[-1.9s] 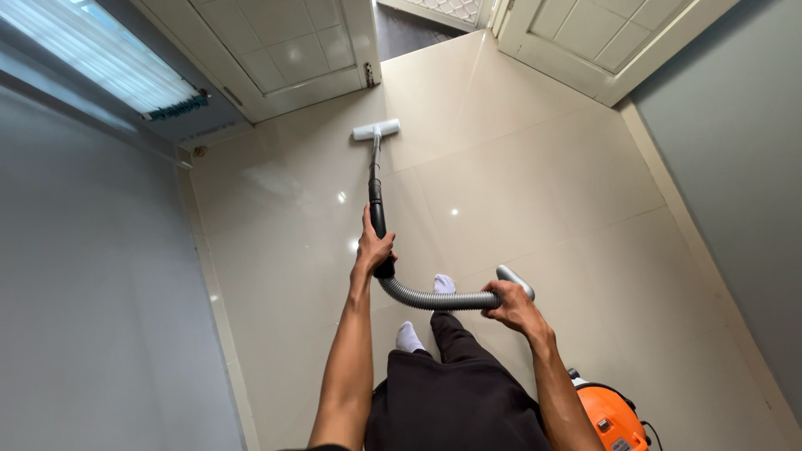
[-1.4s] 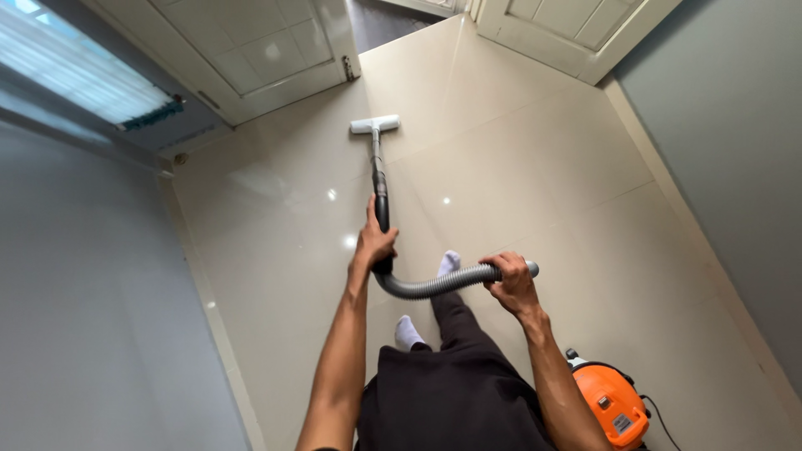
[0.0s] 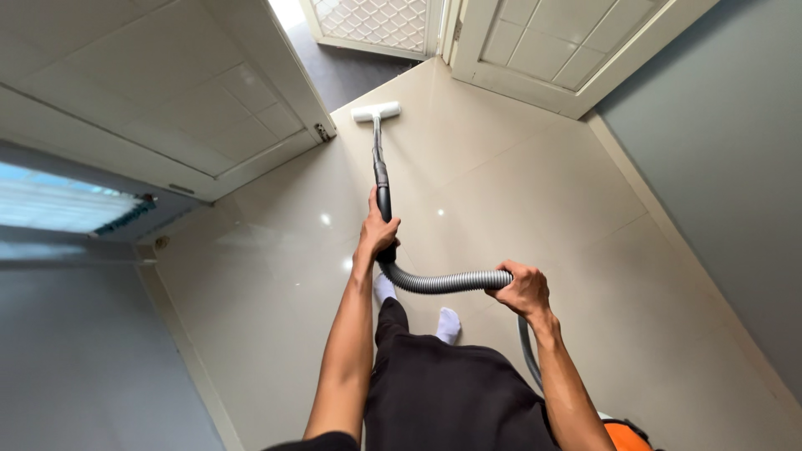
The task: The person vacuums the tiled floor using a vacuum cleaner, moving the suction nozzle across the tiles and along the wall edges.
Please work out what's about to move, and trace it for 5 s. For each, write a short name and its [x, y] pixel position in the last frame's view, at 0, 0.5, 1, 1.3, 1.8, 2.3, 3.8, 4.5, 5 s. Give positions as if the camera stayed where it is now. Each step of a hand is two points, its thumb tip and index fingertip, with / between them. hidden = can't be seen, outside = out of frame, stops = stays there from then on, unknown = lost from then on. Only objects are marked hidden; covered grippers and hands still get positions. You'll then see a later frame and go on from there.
vacuum cleaner with wand and grey hose: [383, 203] [364, 168] [368, 167] [380, 139] [415, 122] [425, 122] [406, 317] [418, 286] [426, 257]
left hand: [394, 220]/[369, 184] [370, 189]/[353, 150] [369, 187]/[358, 148] [383, 157]/[369, 120] [420, 140]/[404, 104] [429, 141]/[414, 104] [420, 340]/[390, 297] [429, 308]/[401, 265] [435, 274]/[407, 238]
right hand: [489, 285]/[499, 275] [451, 257]/[460, 247] [442, 250]/[452, 241] [455, 241]/[466, 232] [486, 228]/[499, 222] [498, 223]/[508, 215] [519, 355]/[516, 341] [529, 345]/[530, 329] [539, 339]/[542, 322]

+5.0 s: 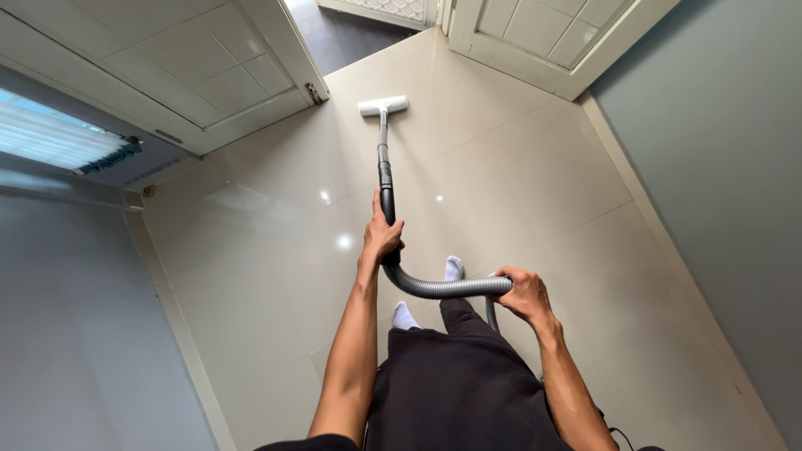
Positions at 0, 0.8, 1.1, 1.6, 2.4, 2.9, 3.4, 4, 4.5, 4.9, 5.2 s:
vacuum cleaner with wand and grey hose: [387, 205] [386, 213] [368, 264] [357, 304] [384, 420] [384, 449] [380, 416] [378, 352] [357, 295] [367, 253] [375, 245]
left hand: [396, 223]/[372, 186] [395, 230]/[370, 194] [377, 286]/[352, 243] [367, 331]/[341, 283] outside/[368, 403] outside/[368, 430] [391, 443]/[363, 394] [385, 379]/[362, 328] [363, 322]/[345, 275] [373, 272]/[354, 231] [382, 266]/[362, 224]
right hand: [490, 292]/[495, 277] [497, 277]/[497, 265] [472, 301]/[472, 292] [465, 346]/[464, 333] outside/[497, 440] outside outside/[493, 449] [479, 420]/[480, 405] [451, 386]/[456, 369] [457, 359]/[462, 344] [465, 330]/[469, 314]

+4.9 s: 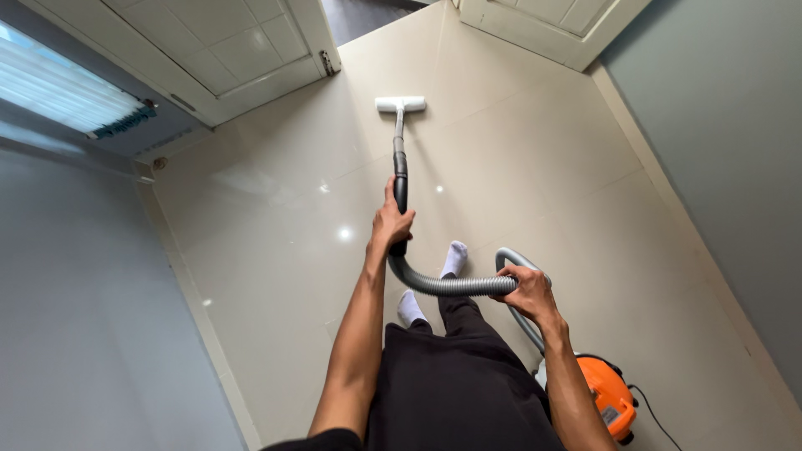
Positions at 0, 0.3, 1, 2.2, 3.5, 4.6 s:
vacuum cleaner with wand and grey hose: [401, 193] [409, 185] [422, 153] [422, 180] [453, 141] [488, 62]
left hand: [407, 212]/[387, 173] [415, 206]/[394, 165] [428, 172]/[407, 133] [428, 201]/[411, 159] [456, 160]/[444, 116] [498, 79]/[474, 45]
right hand: [493, 294]/[498, 280] [500, 266]/[504, 251] [512, 240]/[516, 225] [508, 273]/[514, 256] [524, 245]/[533, 229] [587, 151]/[593, 136]

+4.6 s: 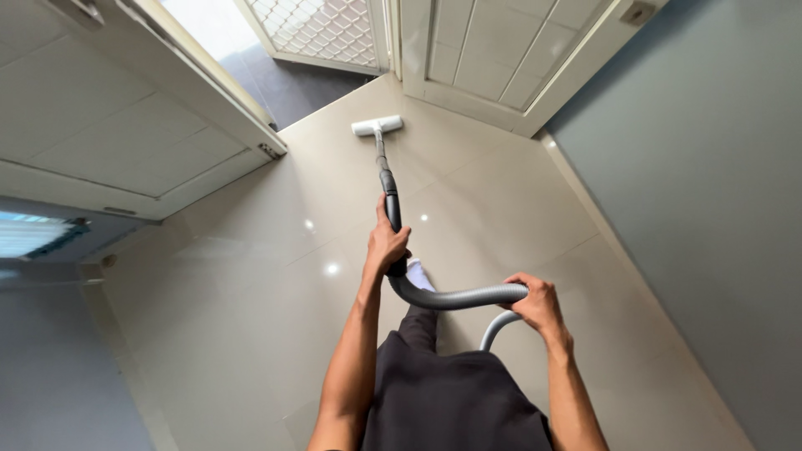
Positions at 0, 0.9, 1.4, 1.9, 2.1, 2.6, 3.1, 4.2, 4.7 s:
vacuum cleaner with wand and grey hose: [392, 210] [396, 143] [417, 166] [424, 194] [426, 228] [391, 311] [362, 422] outside outside
left hand: [404, 228]/[378, 192] [407, 160]/[379, 125] [428, 184]/[399, 150] [439, 206]/[406, 179] [443, 240]/[409, 211] [406, 333]/[375, 292] outside/[347, 404] outside outside
right hand: [501, 299]/[506, 282] [499, 238]/[509, 223] [523, 249]/[528, 233] [549, 272]/[554, 255] [549, 289]/[552, 273] [513, 370]/[517, 352] outside outside outside

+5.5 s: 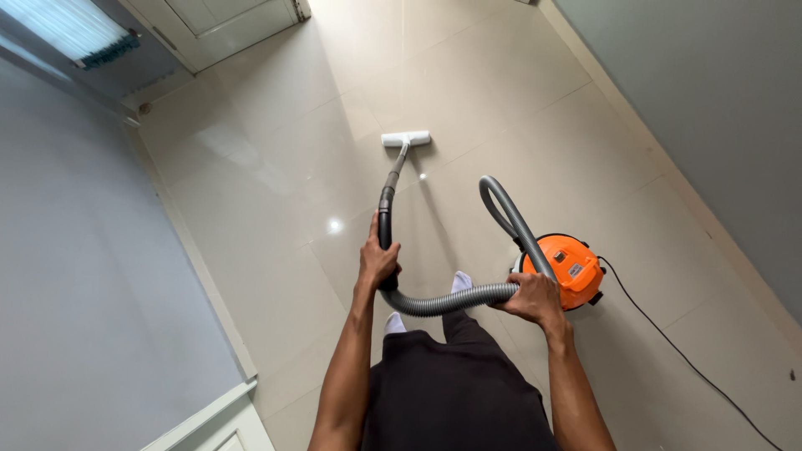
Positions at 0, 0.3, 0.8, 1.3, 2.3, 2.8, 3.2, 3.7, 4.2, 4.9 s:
vacuum cleaner with wand and grey hose: [385, 227] [392, 234] [386, 227] [398, 210] [444, 176] [444, 164] [440, 118] [428, 64] [440, 37] outside
left hand: [393, 246]/[371, 208] [402, 256]/[379, 215] [392, 249]/[371, 213] [404, 232]/[382, 192] [450, 199]/[427, 158] [449, 184]/[434, 140] [443, 138]/[427, 100] [429, 81]/[417, 46] [442, 55]/[429, 21] outside
right hand: [485, 305]/[511, 291] [493, 302]/[515, 283] [488, 299]/[506, 283] [494, 301]/[514, 286] [543, 265]/[559, 256] [543, 240]/[555, 232] [532, 188]/[549, 183] [506, 151]/[528, 150] [514, 121]/[532, 117] [551, 40]/[568, 39]

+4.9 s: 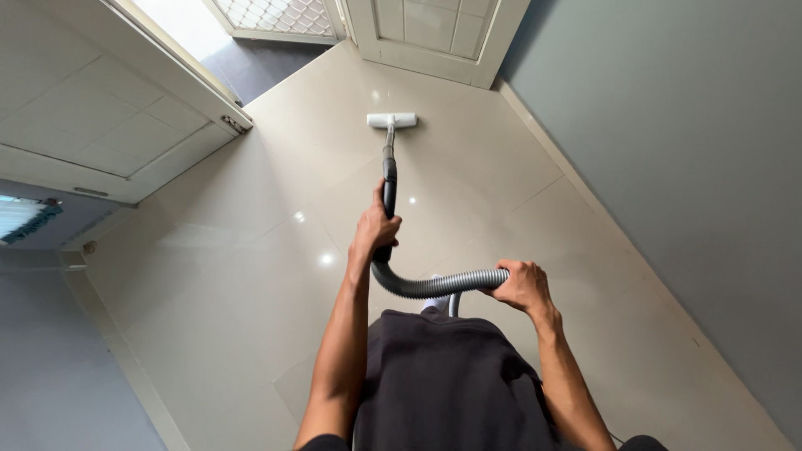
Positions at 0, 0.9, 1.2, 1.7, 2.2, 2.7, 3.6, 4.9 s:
vacuum cleaner with wand and grey hose: [390, 195] [395, 137] [391, 130] [391, 121] [389, 156] [401, 205] [385, 348] [302, 266]
left hand: [393, 219]/[376, 177] [398, 163]/[382, 123] [394, 155]/[379, 114] [393, 146]/[379, 105] [395, 177]/[378, 136] [411, 222]/[385, 184] [405, 365]/[360, 341] [319, 280]/[277, 253]
right hand: [478, 286]/[499, 278] [478, 245]/[497, 236] [469, 243]/[488, 234] [464, 239]/[483, 231] [468, 259]/[485, 250] [504, 276]/[515, 263] [498, 325]/[493, 310] [426, 281]/[423, 261]

